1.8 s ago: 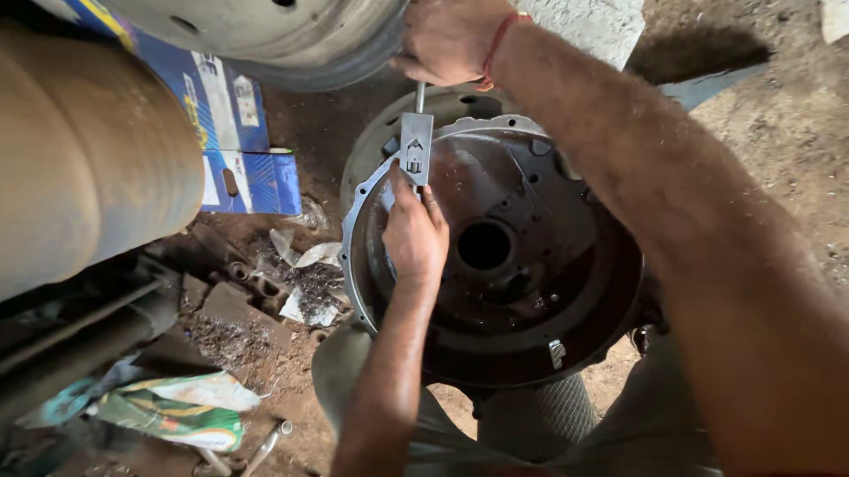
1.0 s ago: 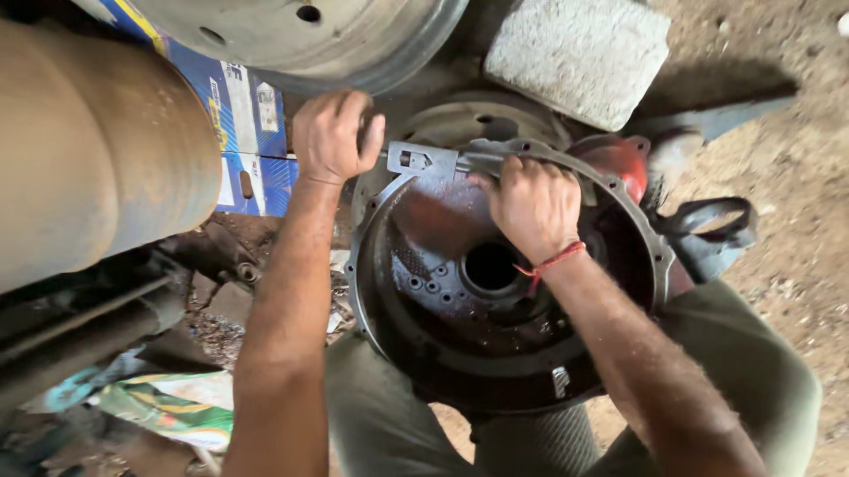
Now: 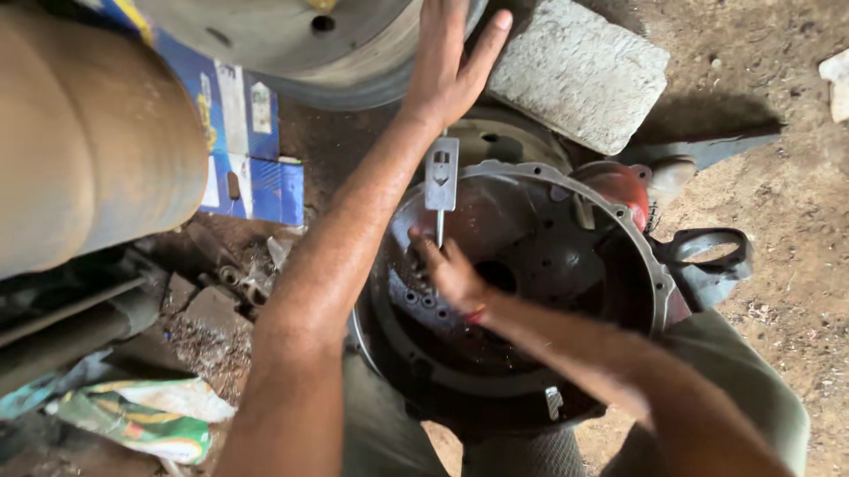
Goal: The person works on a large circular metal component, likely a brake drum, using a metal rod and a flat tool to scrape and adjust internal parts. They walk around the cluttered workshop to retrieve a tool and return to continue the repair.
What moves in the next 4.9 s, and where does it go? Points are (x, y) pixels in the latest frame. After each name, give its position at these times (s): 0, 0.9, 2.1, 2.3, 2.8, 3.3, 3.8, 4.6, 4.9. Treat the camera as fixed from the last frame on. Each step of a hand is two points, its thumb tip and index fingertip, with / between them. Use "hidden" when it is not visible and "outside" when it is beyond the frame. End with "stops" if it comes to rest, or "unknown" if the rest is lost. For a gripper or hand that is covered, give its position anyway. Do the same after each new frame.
metal tap wrench with tap: (442, 174) (440, 178) (452, 182) (455, 181) (462, 181) (478, 170) (488, 161) (486, 172) (484, 170)
left hand: (505, 22)/outside (430, 226)/(429, 262) (407, 197)/(376, 190) (332, 147)/(345, 156) (378, 154)/(389, 159) (391, 150)/(402, 167) (400, 142)/(403, 164) (410, 132)/(406, 136) (417, 115)/(408, 138)
right hand: (411, 231)/(417, 267) (454, 147)/(462, 101) (523, 180)/(538, 174) (512, 177)/(545, 178) (513, 186)/(535, 192) (545, 177)/(556, 200) (564, 162)/(598, 182) (544, 190)/(568, 221) (535, 196)/(551, 226)

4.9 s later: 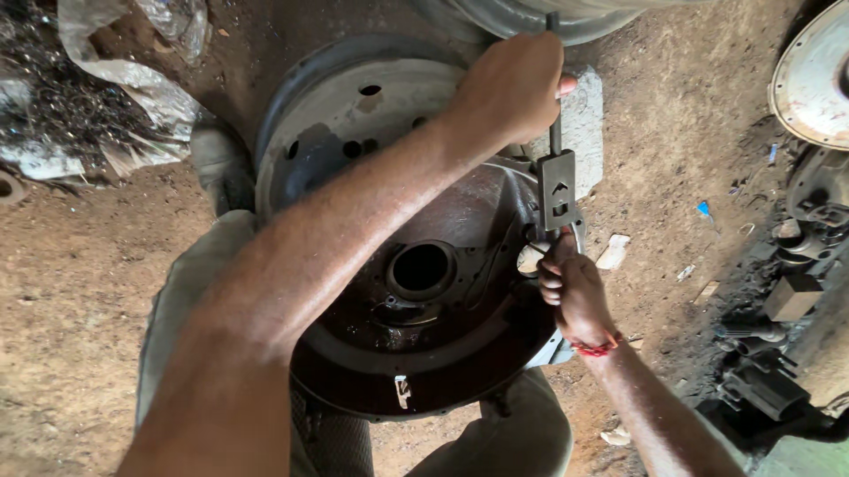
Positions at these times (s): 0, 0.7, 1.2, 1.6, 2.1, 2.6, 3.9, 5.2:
metal tap wrench with tap: (558, 189) (540, 185) (543, 188) (543, 178) (541, 183) (543, 179) (557, 202) (567, 187)
left hand: (550, 86)/(527, 98) (562, 30)/(558, 50) (528, 138)/(511, 84) (491, 250)/(481, 264) (467, 353)/(464, 353) (444, 238)/(470, 224) (332, 108)/(337, 101) (359, 108)/(362, 104)
right hand: (565, 238)/(558, 269) (548, 240)/(541, 226) (538, 243)/(541, 239) (632, 59)/outside (443, 51)/(468, 58) (612, 266)/(627, 255) (453, 244)/(418, 219) (608, 228)/(613, 164)

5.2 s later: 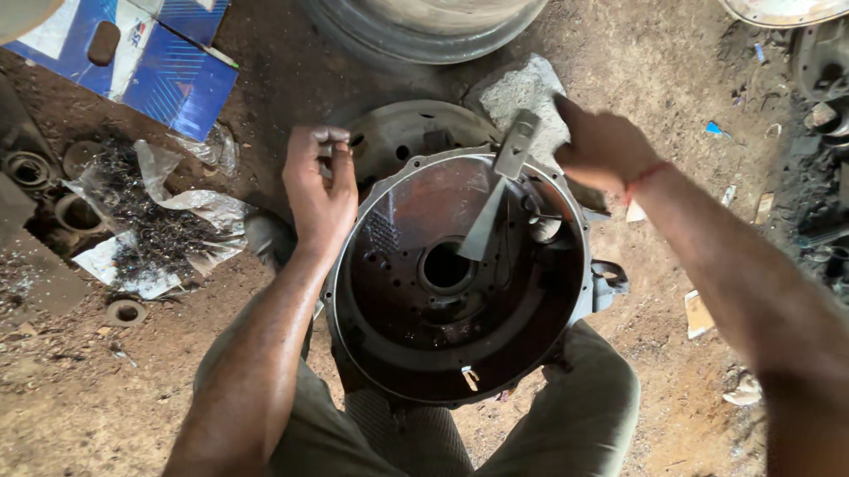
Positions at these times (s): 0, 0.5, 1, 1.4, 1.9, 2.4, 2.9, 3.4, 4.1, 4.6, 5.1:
left hand: (341, 145)/(341, 141) (342, 145)/(342, 139) (339, 142)/(339, 140) (338, 141)/(338, 137) (363, 151)/(365, 141) (437, 186)/(439, 171) (379, 156)/(384, 151) (377, 155)/(381, 153) (375, 151)/(380, 149) (370, 155)/(376, 153) (388, 156)/(395, 154)
right hand: (557, 161)/(546, 114) (521, 174)/(498, 133) (533, 196)/(507, 179) (552, 182)/(519, 166) (547, 153)/(531, 111) (528, 193)/(531, 195) (530, 165)/(509, 143) (502, 174)/(528, 117) (562, 146)/(506, 150) (523, 174)/(512, 141) (485, 152)/(503, 77)

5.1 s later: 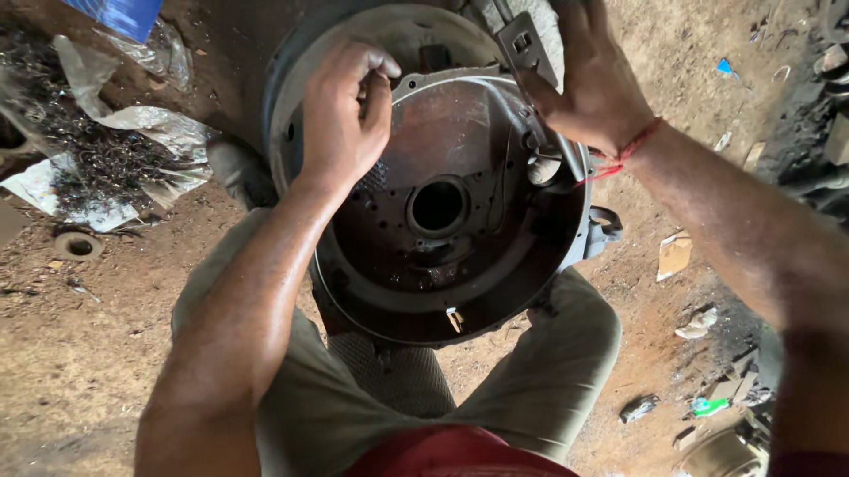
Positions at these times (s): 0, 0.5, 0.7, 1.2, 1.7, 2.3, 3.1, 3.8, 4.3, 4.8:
metal tap wrench with tap: (525, 53) (550, 73) (546, 49) (345, 74) (371, 106) (266, 151) (229, 296) outside outside outside
thin screwdriver: hidden hidden hidden (505, 141) (505, 188) (495, 223) outside outside outside outside
left hand: (376, 73)/(385, 71) (322, 54)/(333, 51) (359, 65)/(370, 68) (356, 65)/(370, 49) (364, 77)/(374, 79) (249, 121)/(263, 127) (203, 265)/(220, 268) outside outside outside
right hand: (493, 74)/outside (575, 69)/(547, 47) (580, 8)/(573, 5) (488, 165)/(497, 149) (495, 204)/(509, 192) (492, 242)/(503, 225) outside outside outside outside

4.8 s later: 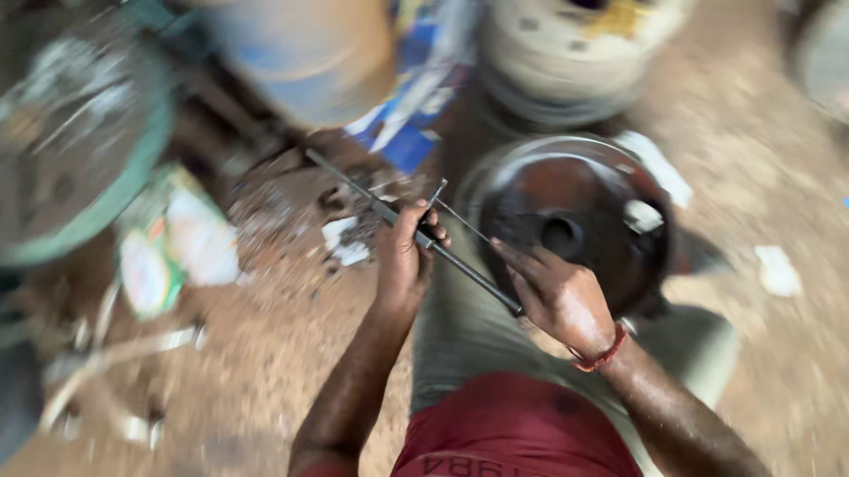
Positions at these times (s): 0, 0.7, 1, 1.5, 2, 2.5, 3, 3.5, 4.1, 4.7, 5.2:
metal tap wrench with tap: (409, 229) outside outside outside outside outside outside outside outside outside outside
thin screwdriver: (494, 244) outside outside outside outside outside outside outside outside outside outside
left hand: (418, 203)/(420, 208) outside outside outside outside outside outside outside outside outside outside
right hand: (514, 275)/(495, 240) outside outside outside outside outside outside outside outside outside outside

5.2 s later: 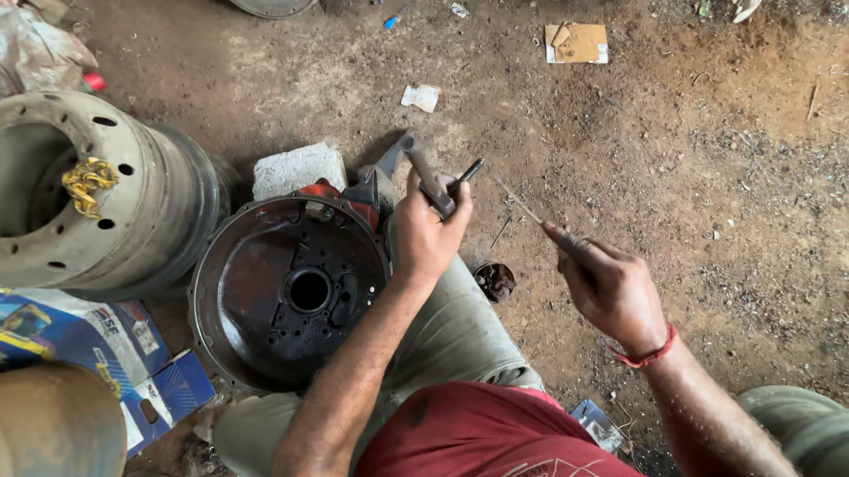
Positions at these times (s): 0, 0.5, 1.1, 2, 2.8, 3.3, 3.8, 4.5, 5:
metal tap wrench with tap: (439, 196) (445, 204) (459, 216) (442, 228) (441, 228) (435, 235) (418, 217) (414, 228) (423, 230)
thin screwdriver: (548, 228) (537, 232) (600, 185) (533, 245) (564, 233) (582, 202) (523, 238) (518, 242) (511, 228)
left hand: (467, 186)/(448, 185) (468, 196)/(450, 189) (472, 209)/(457, 205) (464, 215)/(460, 215) (463, 216)/(458, 216) (460, 218)/(452, 223) (436, 201)/(416, 205) (417, 194)/(421, 198) (426, 196)/(429, 203)
right hand: (571, 260)/(557, 224) (556, 264)/(538, 230) (605, 212)/(593, 186) (558, 276)/(532, 239) (577, 253)/(563, 226) (589, 226)/(579, 201) (545, 269)/(525, 235) (541, 272)/(521, 240) (533, 260)/(515, 227)

